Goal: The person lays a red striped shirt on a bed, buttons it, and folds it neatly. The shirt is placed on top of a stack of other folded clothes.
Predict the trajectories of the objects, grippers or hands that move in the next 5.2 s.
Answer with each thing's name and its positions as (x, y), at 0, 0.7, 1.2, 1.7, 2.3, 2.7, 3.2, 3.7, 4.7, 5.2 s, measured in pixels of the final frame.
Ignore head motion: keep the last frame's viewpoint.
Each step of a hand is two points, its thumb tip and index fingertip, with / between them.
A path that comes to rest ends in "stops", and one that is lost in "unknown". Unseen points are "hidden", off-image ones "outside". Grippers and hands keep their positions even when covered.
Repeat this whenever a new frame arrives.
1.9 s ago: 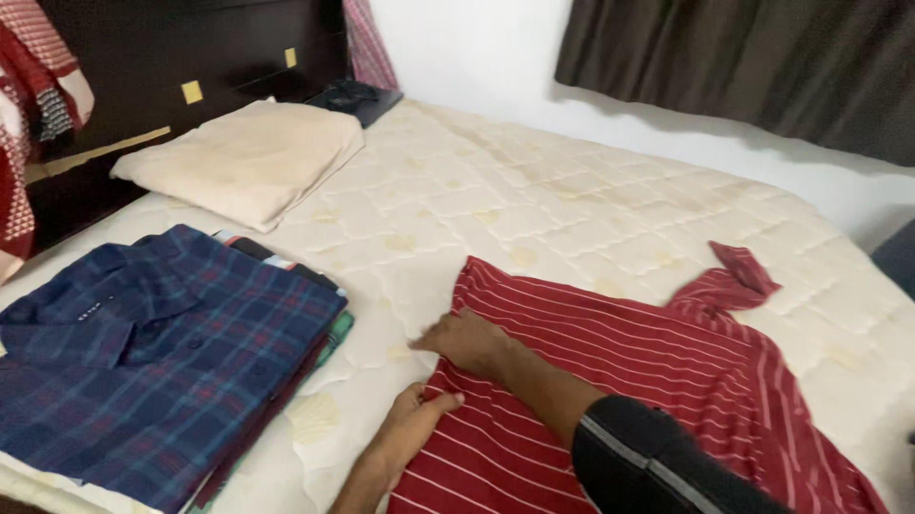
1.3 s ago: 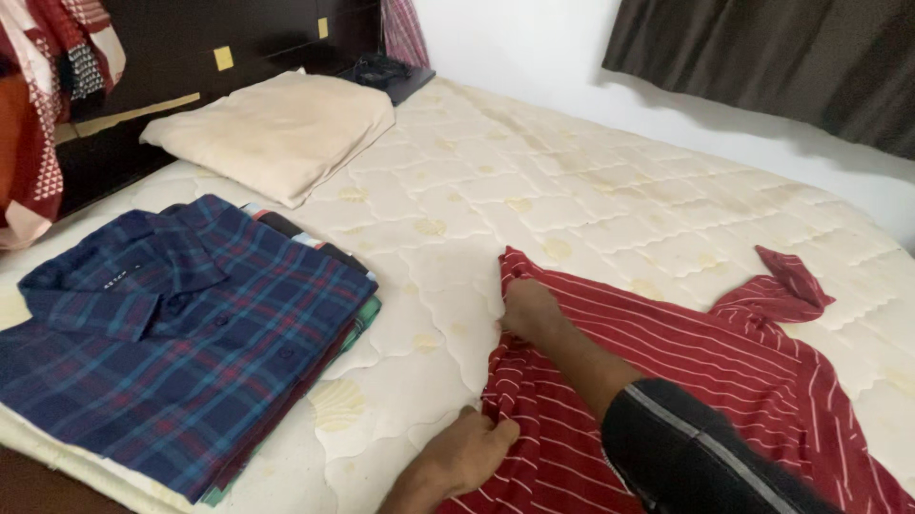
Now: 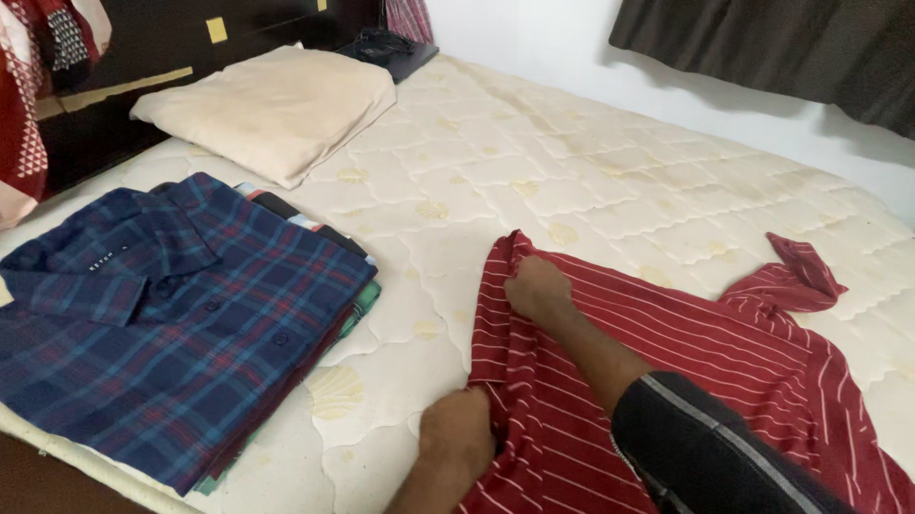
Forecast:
red striped shirt: (672, 377) (671, 385) (670, 377) (667, 372) (661, 376) (659, 377) (660, 374) (659, 371) (630, 346) (631, 343)
left hand: (480, 428)/(476, 412) (479, 410)/(462, 387) (462, 368)/(447, 345) (507, 423)/(493, 408) (505, 354)/(507, 381) (495, 413)/(481, 369) (489, 380)/(487, 344) (413, 318)/(404, 321) (505, 364)/(499, 349) (450, 312)/(469, 330)
right hand: (514, 283)/(525, 282) (511, 362)/(483, 302) (530, 301)/(530, 297) (545, 299)/(555, 280) (534, 236)/(531, 234) (537, 236)/(540, 229) (548, 238)/(539, 246) (534, 251)/(524, 234) (507, 196)/(514, 191) (508, 204)/(495, 195)

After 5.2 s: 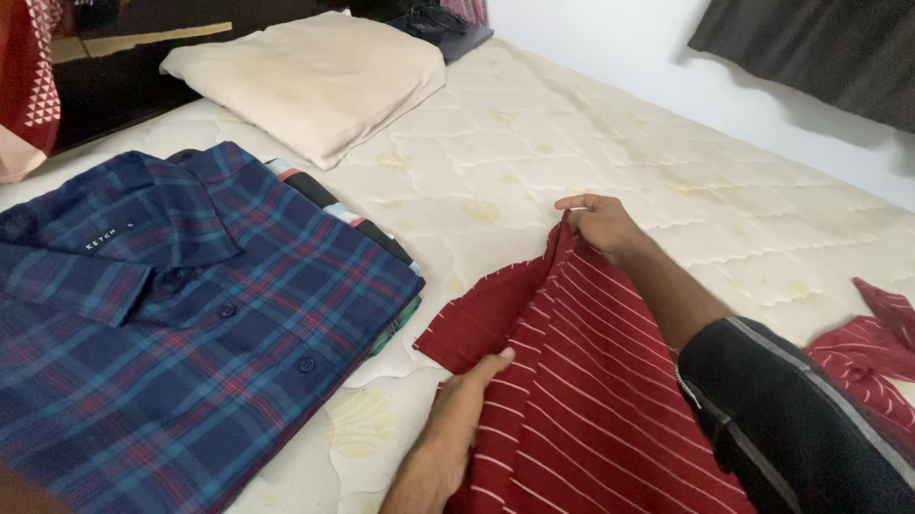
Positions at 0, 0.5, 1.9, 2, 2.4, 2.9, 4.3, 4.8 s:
red striped shirt: (722, 425) (716, 439) outside outside outside outside outside outside
left hand: (504, 357)/(519, 376) (446, 360)/(424, 357) outside outside outside outside (405, 496)/(387, 499) outside
right hand: (572, 223)/(558, 209) (517, 265)/(512, 240) (434, 411)/(424, 402) (430, 405)/(419, 397) (433, 398)/(417, 394) outside (439, 433)/(387, 380) (404, 472)/(403, 392)

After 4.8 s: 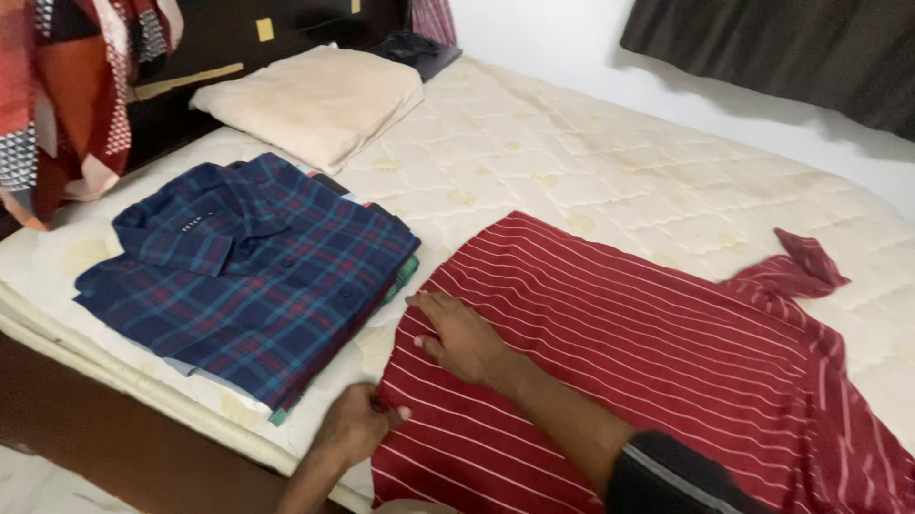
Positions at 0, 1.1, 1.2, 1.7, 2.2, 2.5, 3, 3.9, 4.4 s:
red striped shirt: (615, 378) (616, 433) (617, 435) (617, 435) (623, 436) (647, 432) (649, 406) (654, 410) (694, 459)
left hand: (415, 413)/(393, 396) outside/(582, 417) outside/(578, 426) outside outside outside (756, 507)/(722, 426) (709, 470)/(679, 401) outside
right hand: (417, 346)/(411, 300) outside outside outside outside outside (897, 498)/outside (798, 499)/(807, 438) outside

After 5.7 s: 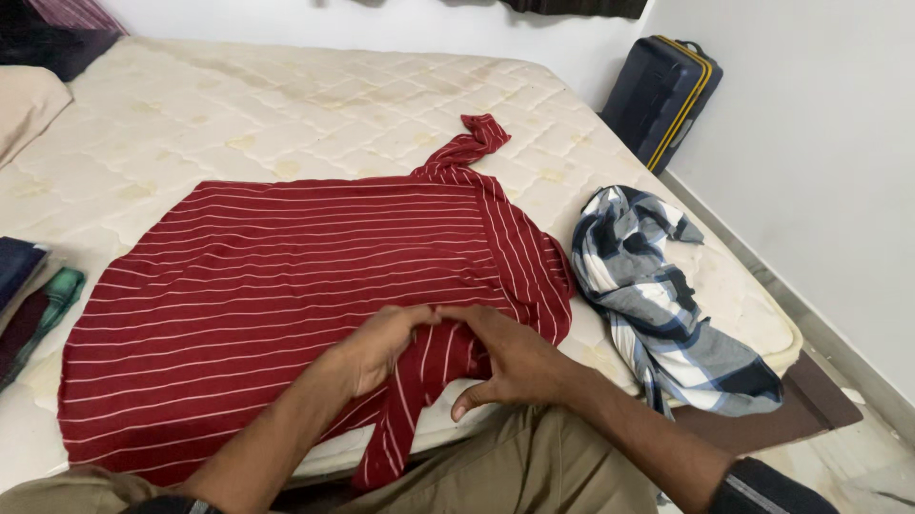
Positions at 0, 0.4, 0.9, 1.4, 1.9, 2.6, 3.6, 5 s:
red striped shirt: (332, 303) (328, 300) (323, 281) (316, 282) (327, 277) (329, 272) (327, 263) (341, 265)
left hand: (433, 310)/(439, 323) (412, 311)/(420, 304) (352, 334)/(356, 326) (324, 354)/(324, 355) (319, 315)/(326, 315) (307, 316)/(296, 321) (284, 289)/(276, 293) (169, 289)/(148, 302)
right hand: (454, 401)/(445, 310) (489, 266)/(464, 258) (469, 246)/(484, 218) (431, 313)/(403, 285) (440, 239)/(440, 240) (470, 244)/(482, 246) (502, 231)/(519, 260) (509, 239)/(523, 255)

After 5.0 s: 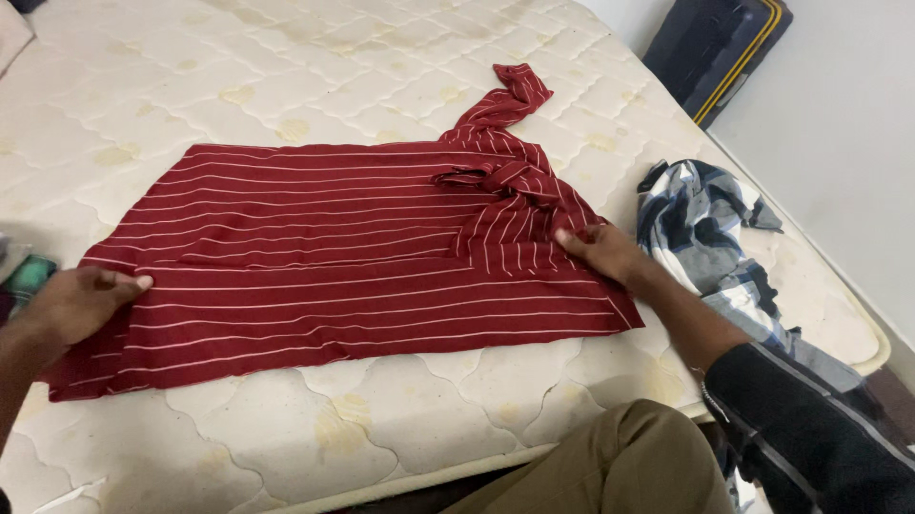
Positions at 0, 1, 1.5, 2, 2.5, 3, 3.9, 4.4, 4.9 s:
red striped shirt: (355, 260) (361, 255) (371, 251) (353, 251) (357, 256) (358, 267) (344, 266) (365, 265) (381, 257)
left hand: (149, 285)/(127, 298) (100, 318)/(85, 326) (96, 330)/(50, 337) (62, 309)/(53, 336) (124, 300)/(108, 295) (233, 343)/(197, 281) (349, 327)/(327, 274) (485, 227)/(473, 190) (466, 195)/(467, 175)
right hand: (559, 234)/(571, 251) (558, 246)/(575, 255) (260, 289)/(275, 245) (147, 331)/(162, 299) (174, 353)/(190, 299) (388, 318)/(404, 267) (493, 295)/(506, 250) (492, 257)/(507, 233) (502, 255)/(517, 228)

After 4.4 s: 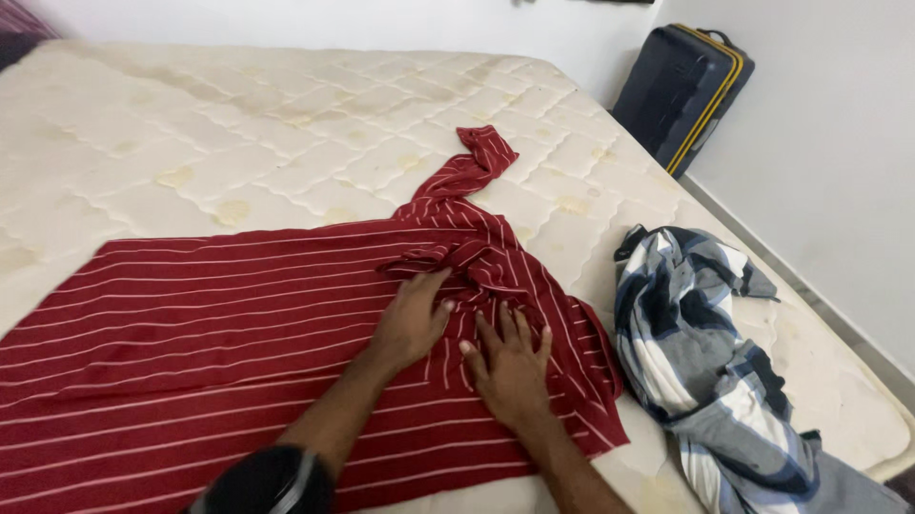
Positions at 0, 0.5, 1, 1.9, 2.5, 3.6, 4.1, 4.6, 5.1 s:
red striped shirt: (315, 364) (336, 351) (346, 352) (342, 369) (327, 365) (305, 373) (289, 376) (273, 378) (293, 380)
left hand: (454, 309)/(441, 267) (437, 268)/(439, 245) (425, 140)/(425, 144) (277, 138)/(312, 119) (152, 387)/(141, 402) (114, 420)/(82, 368) (96, 424)/(63, 373) (251, 400)/(263, 349) (236, 457)/(220, 387)
right hand: (463, 347)/(481, 315) (474, 344)/(492, 309) (476, 346)/(495, 311) (451, 355)/(484, 316) (435, 365)/(462, 348) (446, 395)/(482, 397) (464, 426)/(489, 383) (410, 371)/(410, 356) (389, 403)/(406, 337)

